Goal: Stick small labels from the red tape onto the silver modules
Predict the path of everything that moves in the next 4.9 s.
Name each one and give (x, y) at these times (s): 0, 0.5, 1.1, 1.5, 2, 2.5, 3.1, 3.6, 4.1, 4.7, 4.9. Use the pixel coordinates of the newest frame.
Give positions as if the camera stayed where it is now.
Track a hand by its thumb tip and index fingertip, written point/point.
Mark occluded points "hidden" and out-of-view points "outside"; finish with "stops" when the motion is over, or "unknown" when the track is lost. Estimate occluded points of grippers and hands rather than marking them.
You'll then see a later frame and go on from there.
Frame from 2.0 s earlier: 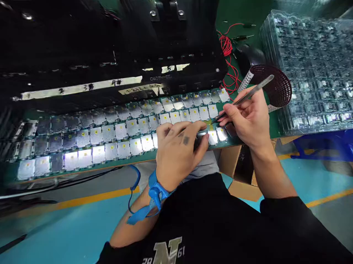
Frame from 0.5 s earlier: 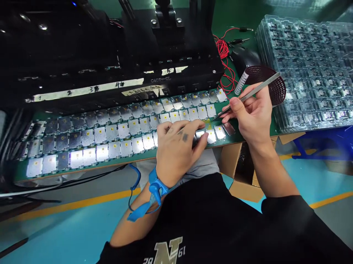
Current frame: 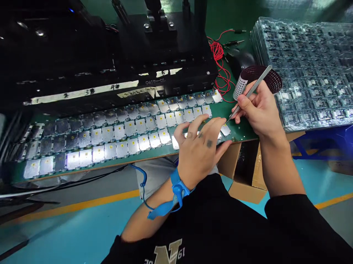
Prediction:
metal tweezers: (250, 92) (248, 94) (248, 93) (249, 93) (255, 100) (221, 141) (218, 137) (217, 138) (231, 136) (251, 119) (246, 118)
left hand: (227, 138)/(228, 120) (225, 133)/(228, 119) (224, 133)/(227, 119) (225, 133)/(225, 119) (204, 156)/(207, 151) (200, 158)/(201, 143) (203, 154)/(201, 136) (204, 153)/(202, 135) (206, 152)/(203, 133) (207, 154)/(201, 130) (206, 156)/(202, 131)
right hand: (239, 96)/(237, 90) (234, 97)/(233, 94) (234, 97)/(233, 93) (236, 97)/(234, 90) (247, 112)/(242, 109) (223, 143)/(213, 138) (221, 137)/(213, 129) (220, 139)/(210, 132) (231, 138)/(222, 131) (252, 123)/(244, 119) (251, 118)/(244, 118)

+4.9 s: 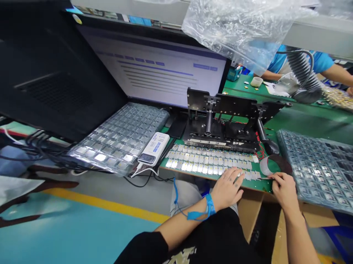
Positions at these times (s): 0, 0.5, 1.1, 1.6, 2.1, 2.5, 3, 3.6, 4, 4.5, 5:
black press lever handle: (209, 123) (209, 123) (210, 125) (216, 80) (213, 83) stops
small silver module: hidden hidden hidden hidden hidden hidden (116, 145) (89, 148) (91, 147) (88, 140) hidden
small silver module: hidden hidden hidden hidden hidden hidden (211, 134) (131, 145) (134, 148) (134, 151) hidden
left hand: (244, 193)/(245, 176) (212, 139)/(211, 128) (219, 134)/(214, 130) (220, 91)/(217, 72) (193, 133)/(193, 130) (196, 128)/(196, 124) (113, 144)/(120, 138) (81, 143)/(78, 140) (88, 144)/(88, 142) (87, 139)/(87, 137) (85, 145)/(94, 139)
right hand: (274, 179)/(269, 178) (286, 185)/(284, 174) (256, 132)/(255, 141) (258, 132)/(256, 141) (221, 140)/(219, 137) (219, 133)/(220, 132) (211, 137)/(210, 136) (133, 148)/(129, 148) (134, 150)/(135, 150) (136, 152)/(137, 148) (207, 154)/(207, 152)

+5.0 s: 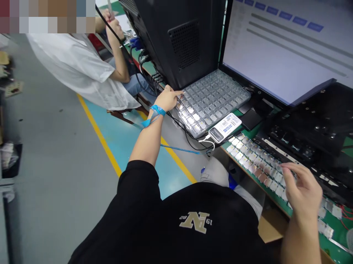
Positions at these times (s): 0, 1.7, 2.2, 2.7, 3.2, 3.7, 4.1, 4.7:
small silver module: hidden (302, 145) (215, 115) (201, 113) hidden hidden hidden hidden
small silver module: (327, 230) (327, 230) (327, 230) (327, 230) (327, 230) (309, 220) (314, 226) (315, 228)
left hand: (176, 98)/(181, 95) (283, 141)/(290, 139) (172, 99)/(170, 96) (174, 100)/(173, 98) (205, 118)/(208, 115) (286, 213)/(295, 208) (299, 225)/(309, 218) (315, 233)/(315, 229)
right hand: (283, 171)/(283, 168) (301, 150)/(301, 145) (215, 114)/(213, 112) (201, 113)/(201, 114) (208, 153)/(204, 147) (312, 231)/(312, 222) (319, 238)/(323, 226) (319, 239)/(320, 229)

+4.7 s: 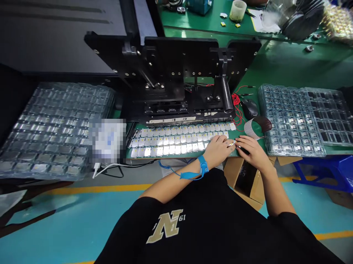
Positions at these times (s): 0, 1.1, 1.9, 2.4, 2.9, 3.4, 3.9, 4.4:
small silver module: hidden hidden hidden (219, 147) (158, 115) hidden hidden hidden
small silver module: hidden hidden hidden (226, 148) (183, 122) hidden hidden hidden
left hand: (232, 149)/(233, 147) (173, 109)/(177, 107) (191, 130)/(194, 126) (220, 153)/(221, 151) (161, 120)/(163, 116) (151, 111)/(156, 107) (149, 111)/(153, 105) (149, 112)/(153, 108)
right hand: (238, 149)/(234, 144) (184, 109)/(182, 108) (219, 137)/(215, 128) (228, 155)/(224, 151) (186, 128)/(183, 124) (164, 109)/(161, 108) stops

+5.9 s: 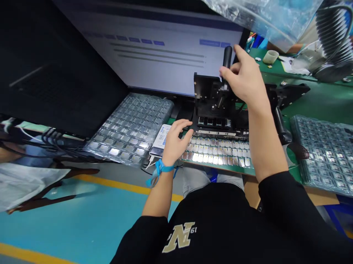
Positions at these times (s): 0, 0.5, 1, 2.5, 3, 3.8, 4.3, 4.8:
black press lever handle: (227, 62) (221, 120) (219, 121) (221, 115) stops
black press lever handle: (280, 126) (280, 126) (279, 126) hidden hidden (296, 71) stops
small silver module: hidden hidden hidden (138, 153) (115, 139) hidden hidden hidden
small silver module: hidden hidden hidden (207, 151) (121, 135) hidden hidden hidden
small silver module: hidden hidden hidden hidden hidden hidden (241, 163) (244, 139)
small silver module: hidden hidden hidden hidden hidden hidden (246, 164) (261, 139)
left hand: (191, 130)/(193, 124) (211, 135)/(212, 124) (233, 126)/(230, 129) (149, 146)/(149, 141) (111, 135)/(111, 133) (149, 145)/(152, 133) (242, 170)/(244, 164) (246, 144)/(244, 138)
right hand: (218, 66)/(230, 44) (219, 119)/(209, 116) (268, 134)/(265, 128) (200, 149)/(199, 150) (123, 135)/(123, 136) (222, 176)/(216, 173) (247, 171)/(244, 168) (260, 145)/(256, 140)

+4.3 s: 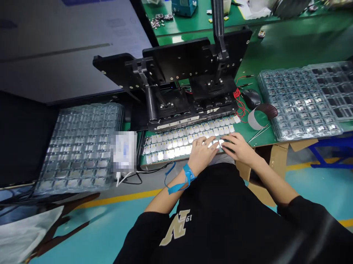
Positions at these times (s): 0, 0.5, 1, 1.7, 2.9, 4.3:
small silver module: (216, 143) (209, 118) hidden hidden hidden hidden
small silver module: (222, 142) (225, 112) hidden hidden hidden hidden
left hand: (217, 149)/(219, 143) (212, 123)/(209, 117) (210, 106)/(208, 103) (207, 110)/(210, 106) (209, 109)/(211, 103) (168, 102)/(176, 99)
right hand: (224, 149)/(220, 146) (225, 120)/(222, 115) (218, 103)/(214, 100) stops

